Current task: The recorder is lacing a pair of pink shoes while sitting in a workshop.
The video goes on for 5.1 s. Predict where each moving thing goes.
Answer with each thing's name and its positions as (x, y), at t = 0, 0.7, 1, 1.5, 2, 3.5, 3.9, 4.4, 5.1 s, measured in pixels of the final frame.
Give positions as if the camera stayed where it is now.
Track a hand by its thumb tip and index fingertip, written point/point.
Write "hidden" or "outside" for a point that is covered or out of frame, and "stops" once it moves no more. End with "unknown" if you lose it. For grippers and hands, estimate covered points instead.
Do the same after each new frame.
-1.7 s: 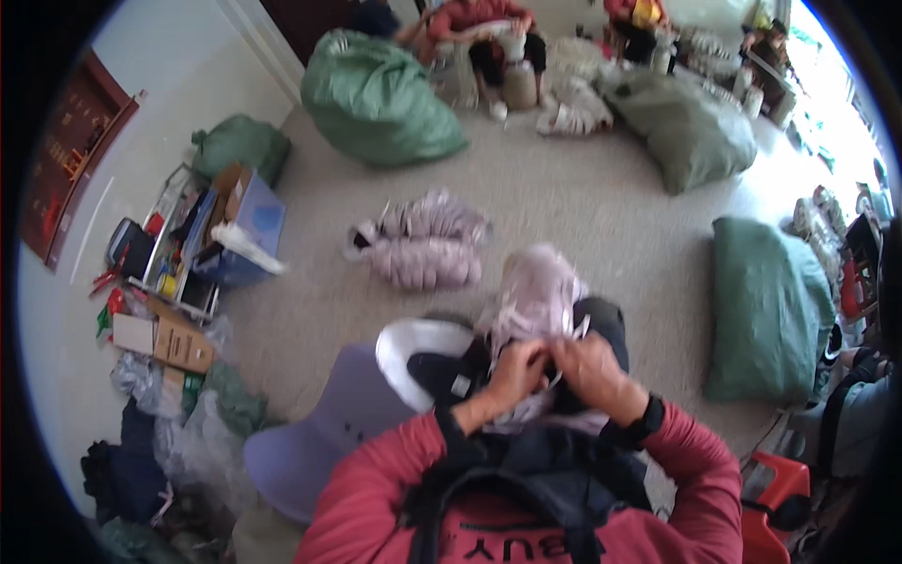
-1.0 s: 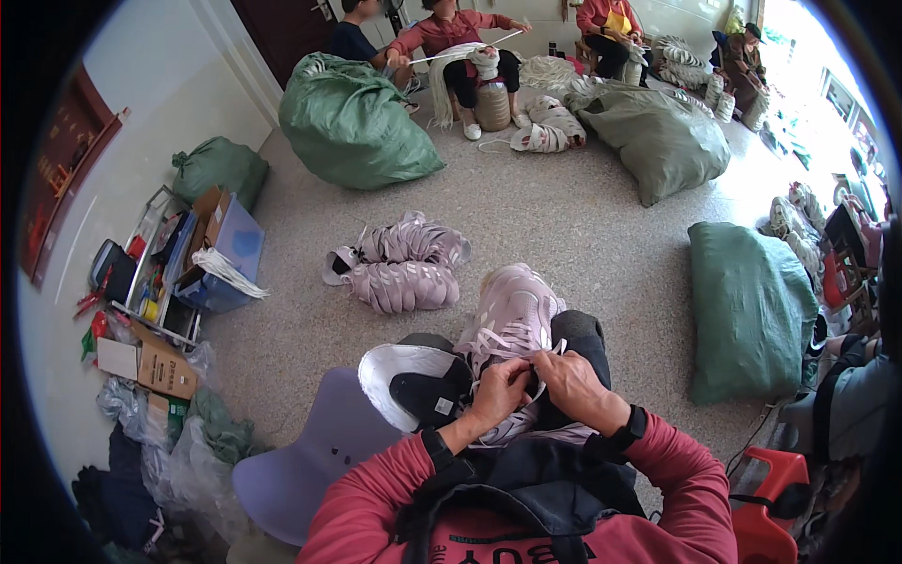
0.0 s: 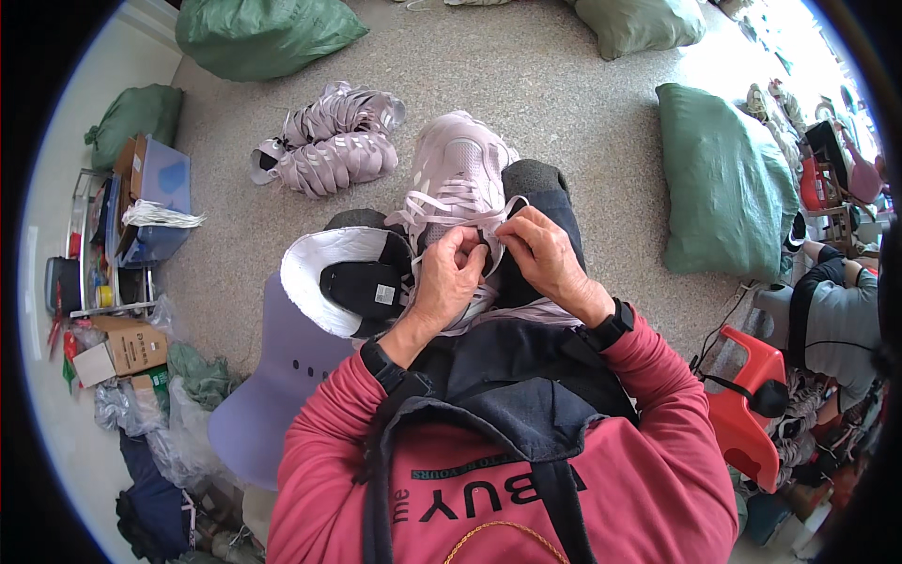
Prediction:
pink laced shoe upper: (459, 183) (454, 176) (452, 177) (449, 178) (443, 188) (443, 171) (451, 173) (452, 198) (454, 185)
pink shoelace: (454, 209) (448, 208) (446, 205) (441, 209) (447, 226) (427, 206) (431, 203) (451, 220) (461, 222)
left hand: (483, 247)/(483, 244) (478, 240)/(486, 231) (480, 237)/(485, 231) (403, 312)/(404, 316) (426, 295)/(427, 293) (425, 237)/(414, 222) (426, 232)/(420, 224) (427, 242)/(418, 239) (425, 224)/(413, 205)
right hand: (506, 238)/(506, 233) (496, 236)/(492, 225) (492, 250)/(484, 224) (502, 234)/(498, 202) (513, 246)/(502, 236) (457, 227)/(435, 192) (440, 238)/(427, 197) (555, 228)/(538, 203) (527, 248)/(515, 214)

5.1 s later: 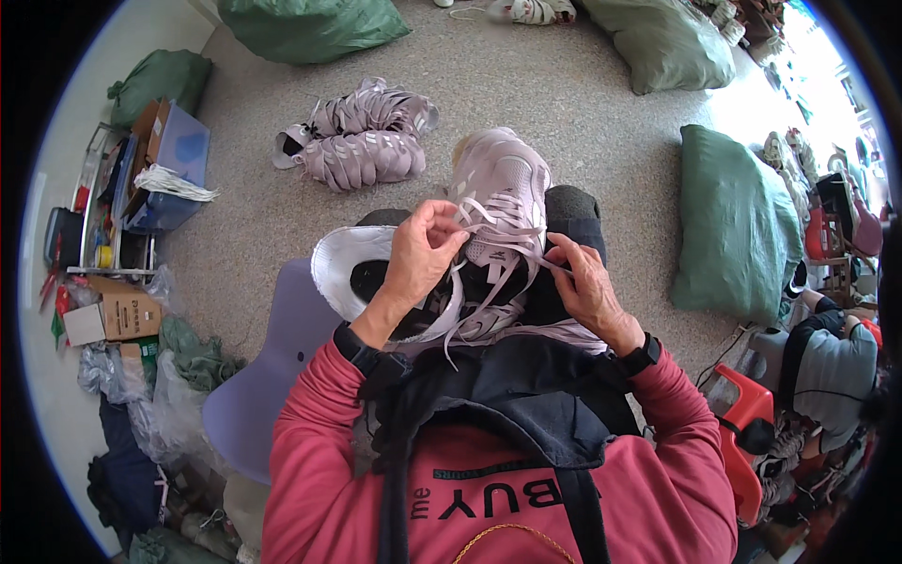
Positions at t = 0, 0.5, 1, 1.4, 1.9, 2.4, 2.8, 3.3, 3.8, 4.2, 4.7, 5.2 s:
pink shoelace: (500, 237) (504, 234) (517, 252) (516, 242) (496, 245) (493, 235) (497, 241) (497, 230) (493, 231) (493, 225) (499, 230) (505, 235)
left hand: (465, 233)/(455, 213) (481, 242)/(483, 231) (508, 246)/(509, 238) (510, 236)/(512, 230) (470, 233)/(471, 223) (462, 242)/(451, 229) (466, 253)/(453, 240) (451, 218)/(452, 222) (453, 221)/(453, 224) (455, 216)/(453, 218) (459, 222)/(461, 216) (464, 222)/(462, 219)
right hand: (558, 270)/(553, 236) (550, 267)/(543, 246) (552, 270)/(543, 252) (551, 263)/(544, 246) (548, 273)/(541, 253) (540, 292)/(546, 292) (558, 281)/(554, 269) (537, 243)/(531, 231) (530, 243)/(530, 239) (546, 219)/(535, 229) (538, 236)/(537, 241) (540, 280)/(544, 263)

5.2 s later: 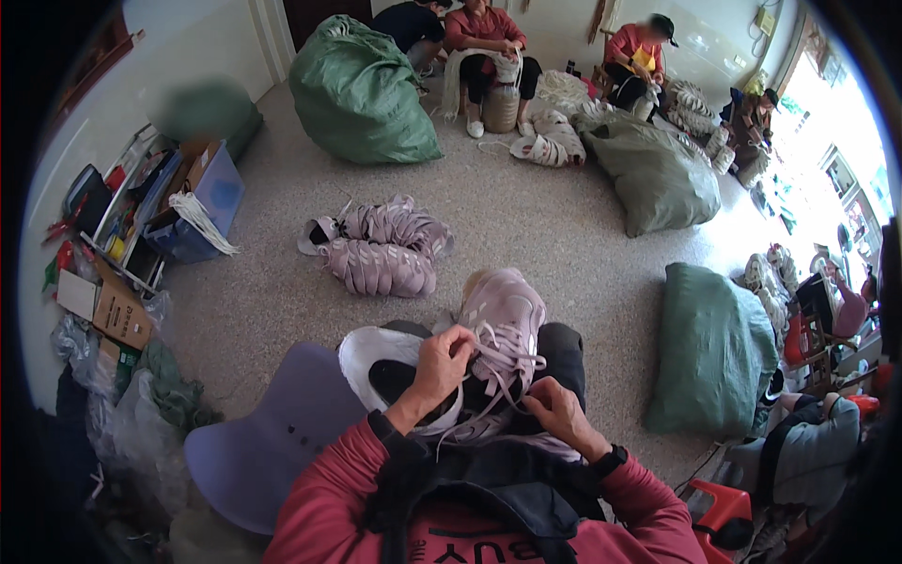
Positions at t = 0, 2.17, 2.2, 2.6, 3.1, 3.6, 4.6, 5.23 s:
pink shoelace: (503, 360) (498, 355) (498, 355) (494, 356) stops
left hand: (472, 344)/(471, 342) (451, 411)/(441, 403) (451, 410)/(440, 403) (458, 411)/(446, 401) (473, 363)/(461, 338) (468, 360)/(461, 342) unknown
right hand: (528, 399)/(533, 385) (534, 378)/(545, 351) (533, 379)/(547, 350) (518, 371)/(526, 335) (512, 372)/(506, 336) (509, 371)/(496, 344) (539, 381)/(529, 360) (537, 375)/(542, 348)

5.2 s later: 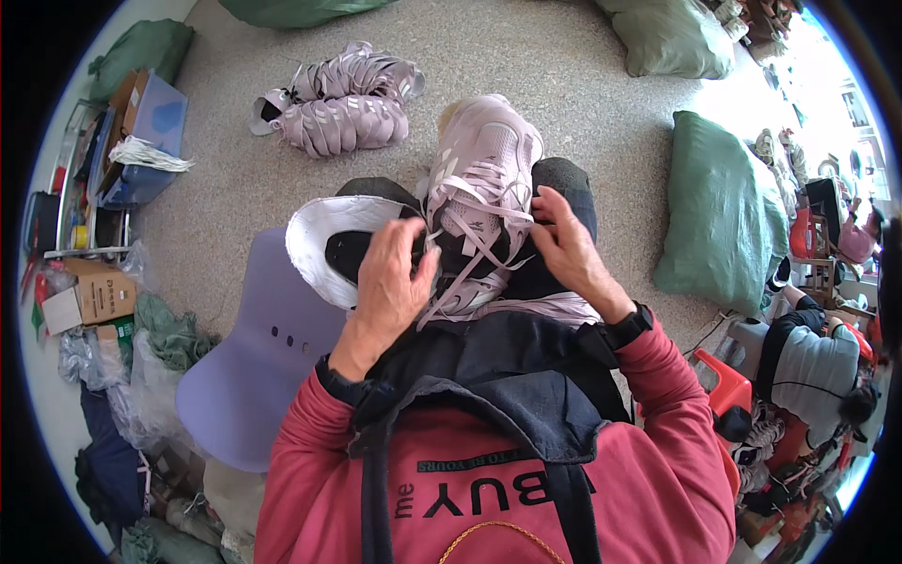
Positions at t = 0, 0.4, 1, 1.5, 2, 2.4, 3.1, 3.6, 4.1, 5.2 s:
pink laced shoe upper: (483, 175) (489, 182) (461, 147) (445, 158) (465, 159) (479, 159) (505, 173) (499, 162) (494, 159) (484, 165)
pink shoelace: (479, 202) (479, 202) (432, 196) (409, 201) (397, 203) (402, 211) (454, 193) (472, 175) (462, 186) (427, 176)
pink shoe upper with white lining: (348, 250) (355, 253) (380, 239) (350, 241) stops
left hand: (433, 251)/(421, 224) (429, 277)/(418, 260) (470, 266)/(473, 260) (412, 266)/(404, 259) (359, 239)/(373, 260) (351, 275)/(366, 284) (417, 313)/(421, 329) (417, 266)/(418, 272) (424, 329)/(413, 329) (400, 137)/(393, 134)
right hand: (537, 225)/(541, 190) (550, 212)/(544, 193) (462, 114)/(454, 86) (455, 171)/(436, 148) (480, 178)/(469, 153) (500, 187)/(488, 167) (560, 223)/(548, 213) (504, 238)/(478, 219) (502, 211)/(489, 203) (414, 144)/(404, 159)

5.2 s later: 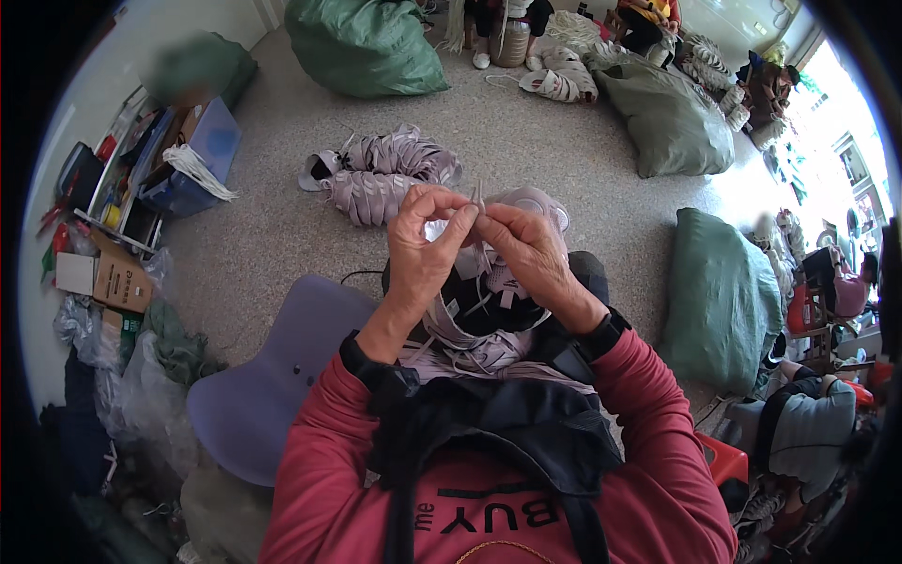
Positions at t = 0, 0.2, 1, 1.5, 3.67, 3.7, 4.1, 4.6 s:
pink laced shoe upper: (519, 247) (523, 241) (528, 246) (514, 253) (438, 258) stops
pink shoelace: (481, 247) (480, 247) (504, 253) (485, 264) hidden hidden hidden hidden
pink shoe upper with white lining: (458, 310) (458, 310) (458, 310) (425, 298) hidden hidden hidden hidden
left hand: (471, 211)/(465, 208) (468, 214)/(466, 210) (480, 276)/(495, 292) (451, 365)/(439, 349) (501, 290)/(497, 263) (499, 288)/(495, 262) (517, 384)/(520, 379) (514, 401)/(520, 395)
right hand: (481, 218)/(469, 229) (469, 223)/(457, 237) (576, 238)/(582, 212) (558, 280)/(558, 268) (545, 305)/(556, 265) (543, 304)/(554, 266) (541, 388)/(533, 380) (551, 403)/(542, 396)

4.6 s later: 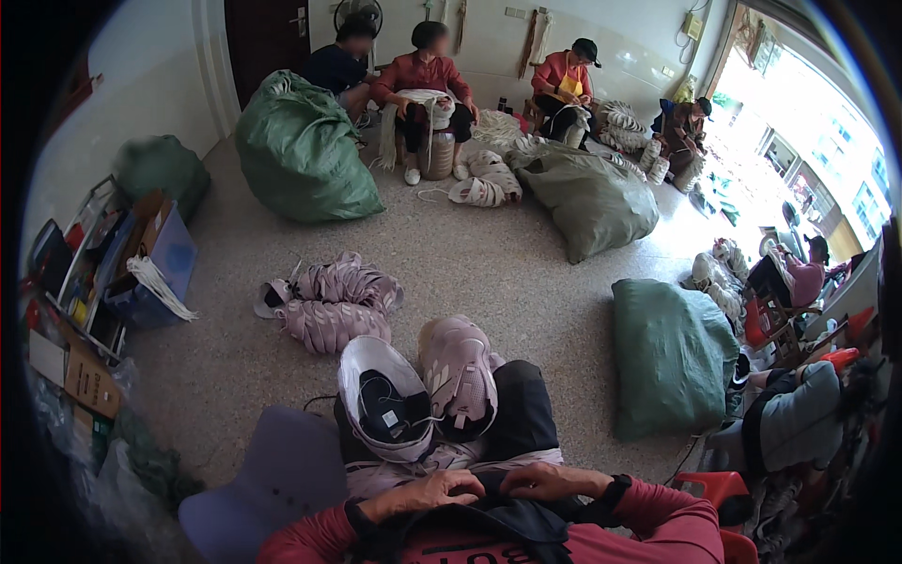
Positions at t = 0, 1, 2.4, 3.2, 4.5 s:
left hand: (477, 501)/(482, 495) (461, 480)/(468, 472) (420, 478)/(418, 479) (425, 455)/(422, 450) (505, 460)/(507, 458)
right hand: (512, 496)/(504, 491) (506, 473)/(492, 465) (494, 468)/(483, 462) (463, 462)/(453, 455) (558, 421)/(547, 418)

